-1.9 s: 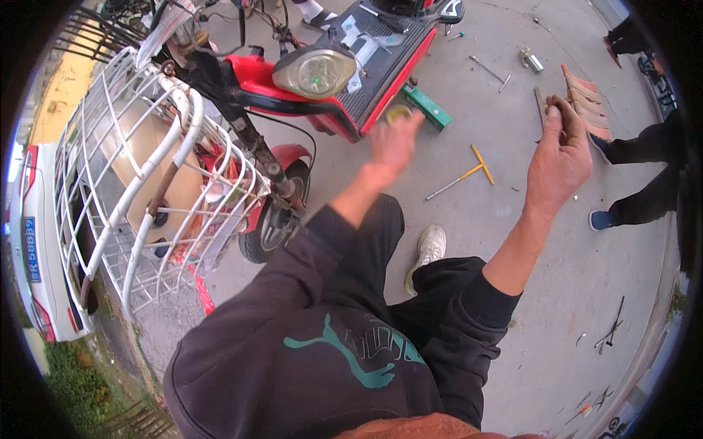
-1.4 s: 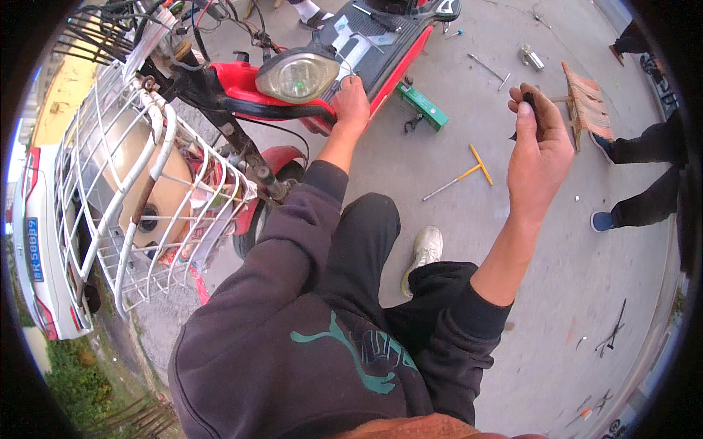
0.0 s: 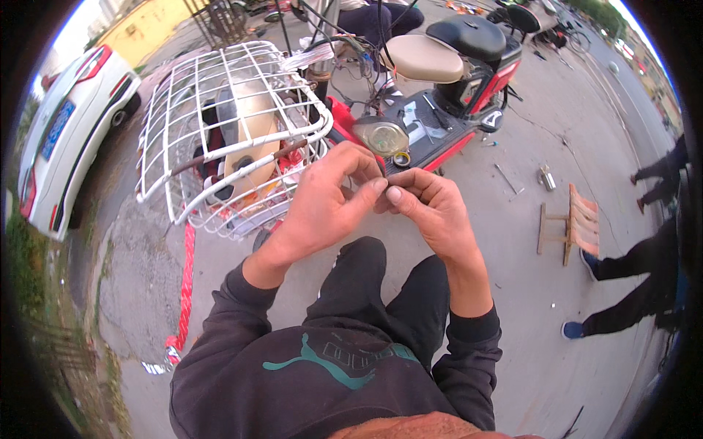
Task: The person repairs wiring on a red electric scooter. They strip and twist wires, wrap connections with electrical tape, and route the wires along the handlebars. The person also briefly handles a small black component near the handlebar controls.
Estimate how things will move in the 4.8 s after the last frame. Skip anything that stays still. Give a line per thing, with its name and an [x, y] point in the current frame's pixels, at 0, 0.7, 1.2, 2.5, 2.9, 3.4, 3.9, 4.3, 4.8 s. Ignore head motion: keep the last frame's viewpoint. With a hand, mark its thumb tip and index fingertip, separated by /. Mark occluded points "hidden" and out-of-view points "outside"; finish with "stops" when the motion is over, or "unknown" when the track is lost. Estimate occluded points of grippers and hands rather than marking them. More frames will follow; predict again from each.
strip of black tape: [388, 191] [438, 108] [378, 74] [368, 77] [363, 77] [382, 85] [373, 79] [373, 81] [367, 72]
left hand: [378, 184]/[373, 178] [374, 86]/[361, 68] [355, 90]/[350, 84] [365, 86]/[361, 75] [363, 89]/[362, 79] [349, 71]/[362, 59] [363, 80]/[362, 76] [363, 81]/[370, 74] [355, 71]/[361, 60]
right hand: [392, 192]/[379, 181] [441, 99]/[427, 95] [380, 75]/[370, 76] [373, 76]/[370, 81] [366, 78]/[368, 79] [371, 66]/[363, 70] [372, 79]/[365, 81] [372, 85]/[365, 83] [368, 79]/[368, 80]

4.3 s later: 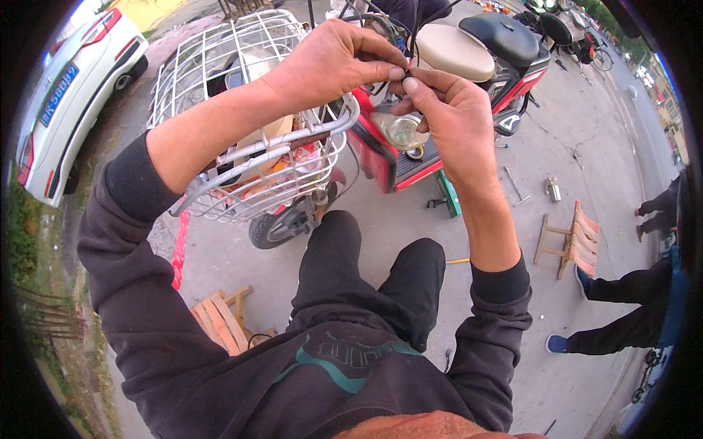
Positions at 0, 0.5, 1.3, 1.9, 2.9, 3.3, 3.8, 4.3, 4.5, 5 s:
strip of black tape: [408, 75] [403, 64] [403, 78] [396, 75] [411, 82] [417, 85] [418, 88] [416, 74] [407, 73] [409, 68]
bundle of scooter wires: [410, 58] [407, 49] [402, 63] [399, 59] [402, 43] [403, 43] [405, 52] stops
left hand: [397, 73]/[404, 66] [390, 60]/[397, 49] [399, 86]/[383, 78] [394, 80]/[377, 76] [392, 67]/[381, 60] [389, 65]/[383, 58] [386, 73]/[374, 68] [395, 80]/[392, 75] [396, 82]/[389, 78] [402, 74]/[393, 72]
right hand: [407, 79]/[398, 75] [403, 72]/[401, 72] [411, 72]/[404, 70] [399, 74]/[400, 72] [402, 54]/[401, 68] [405, 58]/[399, 72] [411, 61]/[399, 67] [420, 70]/[408, 70] [412, 64]/[405, 72] [418, 70]/[419, 64]

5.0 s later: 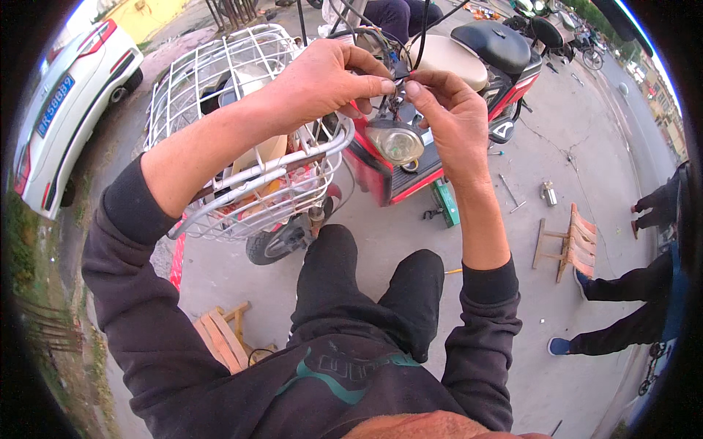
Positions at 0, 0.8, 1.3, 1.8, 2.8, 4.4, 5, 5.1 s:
left hand: [394, 88]/[385, 87] [381, 86]/[382, 67] [384, 86]/[376, 62] [382, 86]/[378, 66] [392, 78]/[395, 93] [403, 86]/[399, 87] [380, 89]/[399, 82] [378, 95]/[402, 89]
right hand: [410, 84]/[410, 77] [393, 83]/[401, 64] [395, 84]/[404, 62] [403, 78]/[404, 73] [403, 85]/[400, 71] [414, 90]/[406, 85] [408, 78]/[396, 75] [408, 80]/[395, 76]

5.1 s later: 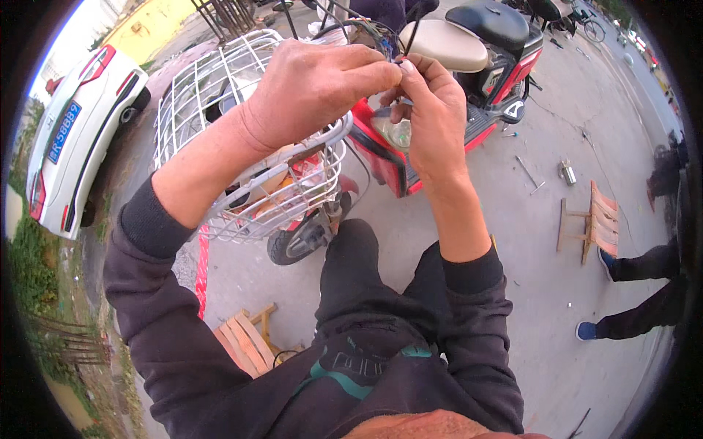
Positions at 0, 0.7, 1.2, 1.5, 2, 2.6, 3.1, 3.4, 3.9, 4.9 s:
black electrical tape roll with yellow core: [421, 153] [421, 153] [421, 153] [421, 153] [442, 156] [474, 162] [416, 119] [411, 114] [400, 104] [368, 248]
bundle of scooter wires: [398, 52] [337, 43] [363, 52] [378, 54] stops
left hand: [372, 82]/[395, 72] [309, 43]/[335, 26] [357, 59]/[360, 56] [352, 75]/[337, 71] [337, 69]/[338, 68] [365, 75]/[363, 63] [401, 148]/[397, 125] [396, 143]/[393, 123] [391, 138]/[384, 125] [353, 258]/[362, 247]
right hand: [402, 64]/[389, 62] [355, 51]/[349, 54] [372, 62]/[381, 55] [462, 68]/[460, 66] [420, 165]/[419, 160] [474, 156]/[467, 161] [461, 117]/[421, 113] [423, 138]/[435, 120] [415, 117]/[421, 116] [446, 216]/[441, 220]

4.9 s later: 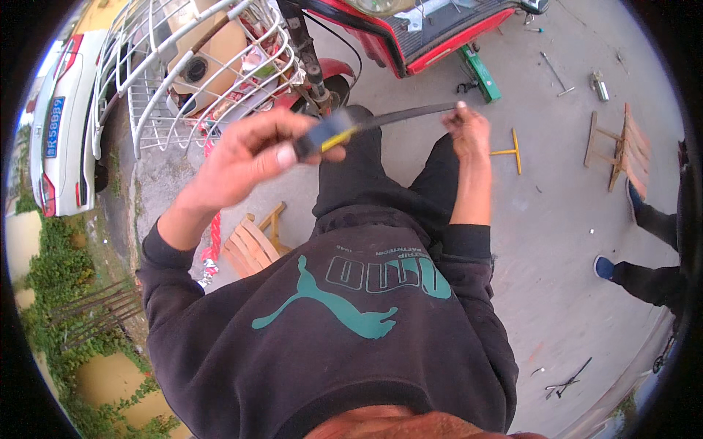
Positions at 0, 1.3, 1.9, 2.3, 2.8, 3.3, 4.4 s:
black electrical tape roll with yellow core: [324, 136] [456, 88] [438, 112] [441, 55] hidden hidden hidden
strip of black tape: [404, 113] [466, 105] [462, 130] [519, 69] [584, 97] hidden outside
left hand: [290, 152]/[316, 136] [454, 98]/[456, 81] [429, 134]/[427, 114] [458, 77]/[445, 64] [442, 10]/[424, 2] [475, 68]/[516, 36] outside
right hand: [456, 102]/[451, 107] [454, 105]/[449, 98] [448, 124]/[450, 118] [521, 72]/[517, 66] [590, 90]/[587, 72] [521, 53]/outside outside

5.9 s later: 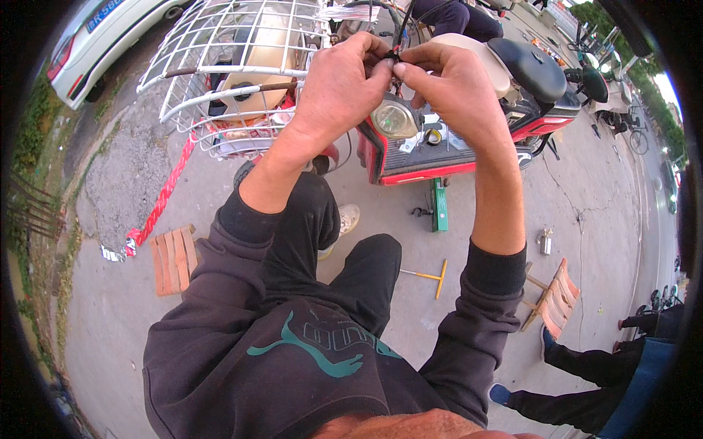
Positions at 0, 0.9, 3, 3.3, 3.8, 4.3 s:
strip of black tape: [392, 58] [408, 69] hidden hidden hidden [433, 70]
bundle of scooter wires: [395, 49] [408, 55] hidden hidden [429, 58] [431, 59]
left hand: [387, 61]/[381, 53] [397, 75]/[397, 64] [459, 78]/[447, 75] [453, 81]/[445, 73] [433, 77]/[421, 71] [430, 80]/[422, 69]

